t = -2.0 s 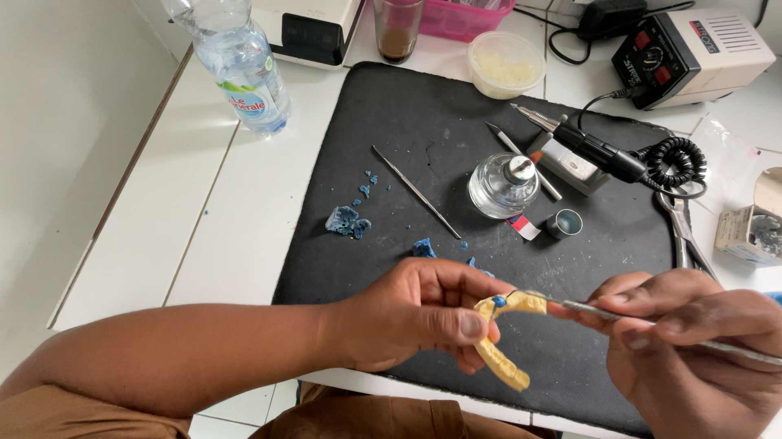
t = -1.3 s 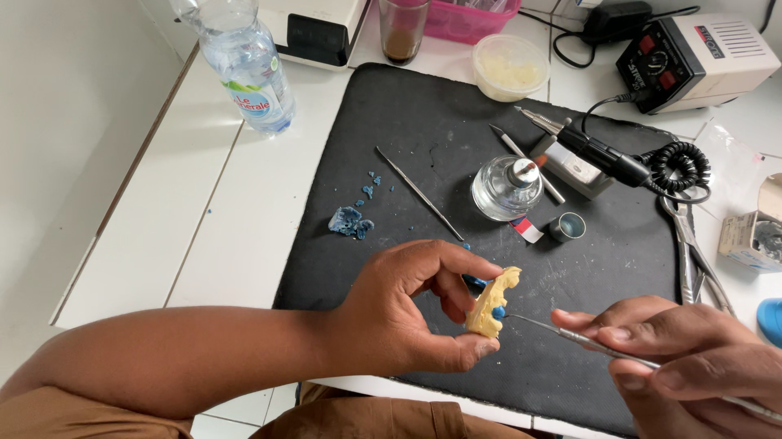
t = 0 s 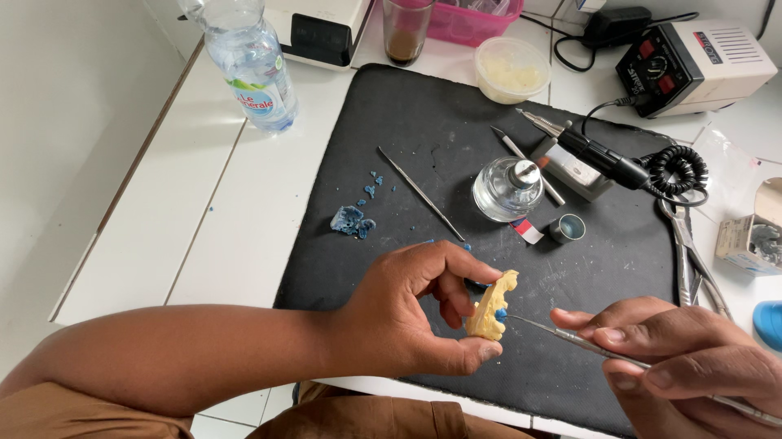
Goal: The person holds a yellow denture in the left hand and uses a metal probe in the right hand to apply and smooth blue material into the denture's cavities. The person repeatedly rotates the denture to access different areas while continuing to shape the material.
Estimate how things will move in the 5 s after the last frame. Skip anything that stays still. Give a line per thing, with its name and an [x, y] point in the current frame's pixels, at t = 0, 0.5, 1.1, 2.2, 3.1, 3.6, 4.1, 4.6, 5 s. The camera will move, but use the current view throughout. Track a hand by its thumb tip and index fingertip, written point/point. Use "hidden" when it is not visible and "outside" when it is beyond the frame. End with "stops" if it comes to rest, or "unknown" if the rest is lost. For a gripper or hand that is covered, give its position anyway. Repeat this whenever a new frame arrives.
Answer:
yellow denture model: [491, 305] [495, 296] [493, 275] [490, 298] [496, 295] [498, 296] [499, 298] [471, 252] [461, 251]
metal probe with curved tips: [648, 367] [701, 241] [658, 170] [663, 328] [650, 347] [647, 347] [649, 345] [619, 241] [576, 249]
left hand: [489, 361]/[494, 282] [497, 342]/[495, 276] [497, 321]/[492, 257] [474, 331]/[497, 282] [485, 336]/[501, 284] [487, 338]/[502, 285] [488, 338]/[502, 285] [461, 287]/[469, 236] [451, 282]/[461, 235]
right hand: [613, 356]/[643, 357] [663, 228]/[698, 219] [610, 161]/[629, 153] [631, 327]/[656, 328] [629, 336]/[667, 353] [624, 334]/[665, 349] [625, 333]/[664, 345] [594, 241]/[596, 233] [539, 257]/[546, 256]

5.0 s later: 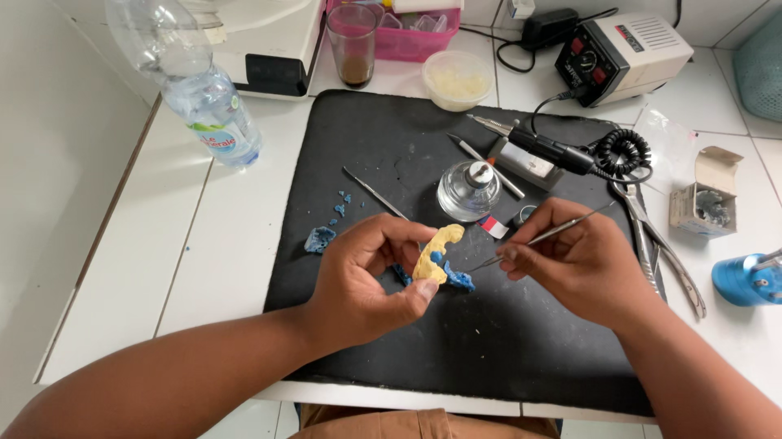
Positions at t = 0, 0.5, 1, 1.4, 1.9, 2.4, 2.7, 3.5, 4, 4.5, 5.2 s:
yellow denture model: [434, 252] [441, 261] [446, 262] [449, 260] [449, 260] [456, 264] [459, 262] [474, 297] [480, 307] stops
metal probe with curved tips: [544, 235] [535, 240] [540, 242] [542, 238] [542, 234] [601, 183] [597, 183] [627, 305] [620, 320] stops
left hand: [429, 284]/[431, 238] [439, 296]/[443, 249] [442, 296]/[447, 252] [445, 295]/[450, 250] [446, 295]/[451, 251] [452, 293]/[462, 255] [455, 292]/[462, 255] [459, 331]/[480, 287] [461, 337]/[485, 294] [466, 339]/[487, 295] [465, 342]/[486, 298]
right hand: [511, 248]/[519, 246] [507, 250]/[513, 247] [511, 254]/[519, 250] [512, 253]/[520, 250] [520, 239]/[529, 237] [577, 175]/[586, 173] [568, 176]/[577, 171] [615, 306]/[639, 301] [603, 319]/[638, 303] [606, 323]/[629, 312] [608, 327]/[634, 315]

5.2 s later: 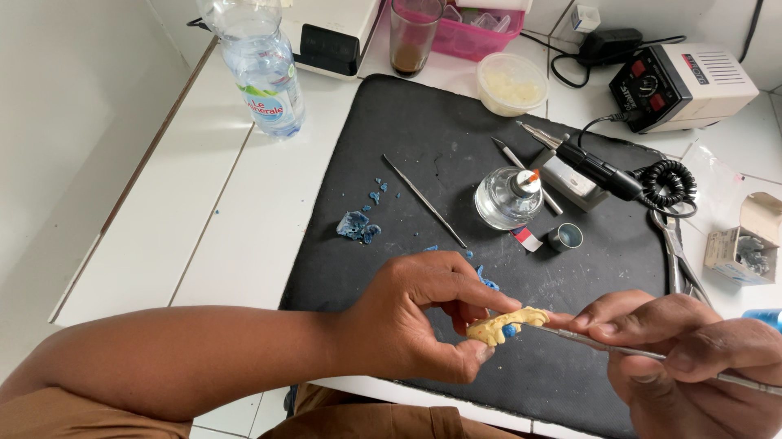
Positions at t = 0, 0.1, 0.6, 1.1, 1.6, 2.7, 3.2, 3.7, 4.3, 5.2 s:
yellow denture model: [505, 323] [505, 323] [486, 298] [482, 299] [479, 299] [469, 263] [477, 269] [485, 300] [480, 330] [479, 339]
metal probe with curved tips: [650, 355] [650, 354] [662, 246] [633, 220] [634, 220] [570, 255] [570, 255] [667, 300] [647, 341] [643, 362]
left hand: [484, 353]/[513, 312] [483, 354]/[510, 313] [480, 343]/[505, 270] [485, 350]/[501, 264] [492, 352]/[486, 263] [484, 311]/[479, 227] [485, 318]/[490, 233] [482, 312]/[512, 270] [472, 299]/[513, 301] [477, 311]/[516, 312]
right hand: [636, 361]/[669, 355] [641, 358]/[671, 354] [628, 227]/[661, 230] [595, 205]/[618, 210] [598, 203]/[617, 208] [541, 259]/[553, 258] [539, 259]/[553, 259] [667, 304]/[698, 293] [629, 327]/[665, 328] [613, 349]/[651, 351]

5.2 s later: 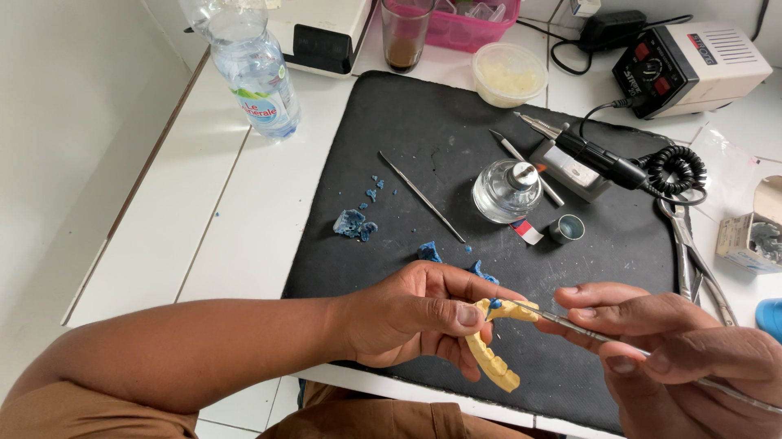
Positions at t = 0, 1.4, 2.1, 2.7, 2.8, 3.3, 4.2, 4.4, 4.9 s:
yellow denture model: [481, 334] [468, 272] [465, 260] [453, 237] [453, 236] [456, 245] [461, 251] [465, 257] [476, 262]
metal probe with curved tips: [648, 355] [628, 204] [624, 205] [634, 216] [624, 234] [581, 246] [588, 248] [656, 231] [635, 203]
left hand: [477, 306]/[520, 306] [464, 276]/[496, 243] [453, 256]/[485, 232] [439, 240]/[468, 213] [437, 240]/[467, 212] [445, 245]/[472, 218] [450, 248]/[476, 225] [452, 254]/[479, 232] [463, 257]/[487, 244]
right hand: [617, 342]/[656, 343] [599, 194]/[607, 182] [595, 196]/[600, 182] [596, 206]/[597, 197] [578, 230]/[579, 224] [543, 253]/[542, 250] [562, 250]/[562, 247] [608, 221]/[608, 221] [605, 192]/[606, 188]

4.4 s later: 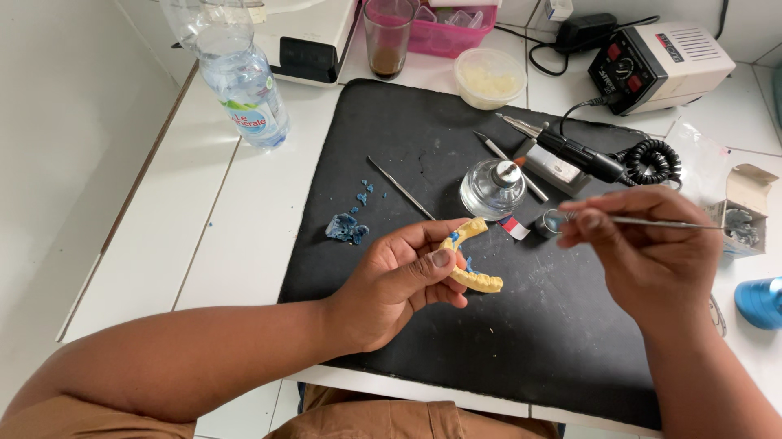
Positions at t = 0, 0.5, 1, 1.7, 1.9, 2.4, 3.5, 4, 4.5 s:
yellow denture model: [456, 255] [466, 259] [476, 291] [479, 309] [479, 308] [479, 309] [479, 309] [467, 273] [469, 236]
metal probe with curved tips: [635, 221] [615, 196] [628, 279] [631, 294] [631, 294] [631, 294] [632, 294] [666, 203] [621, 195]
left hand: [443, 252]/[468, 230] [454, 255]/[477, 242] [458, 267]/[489, 282] [464, 280]/[495, 288] [463, 280]/[495, 284] [464, 282]/[496, 286] [465, 283]/[496, 285] [453, 260]/[485, 249] [458, 230]/[478, 214]
right hand: [590, 214]/[590, 213] [586, 186]/[587, 182] [625, 281]/[630, 270] [614, 294]/[627, 279] [612, 294]/[624, 275] [612, 295]/[624, 276] [627, 294]/[631, 279] [646, 193]/[644, 199] [608, 186]/[587, 178]

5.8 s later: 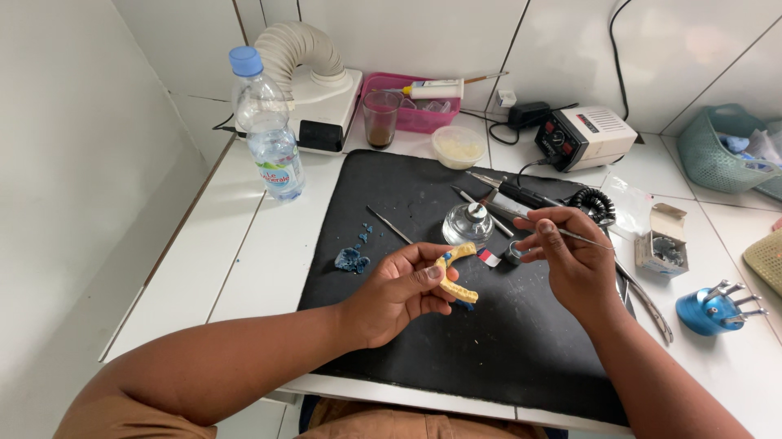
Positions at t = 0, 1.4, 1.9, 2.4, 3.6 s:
yellow denture model: [446, 271] [446, 276] [444, 272] [450, 278] [458, 311]
metal probe with curved tips: [562, 232] [524, 270] [570, 233] [561, 226] [575, 313]
left hand: [436, 267]/[452, 255] [437, 272]/[453, 260] [432, 268]/[449, 255] [438, 270]/[460, 260] [441, 289]/[460, 300]
right hand: [545, 224]/[533, 217] [511, 276]/[506, 278] [551, 235]/[546, 230] [550, 228]/[546, 218] [542, 302]/[554, 302]

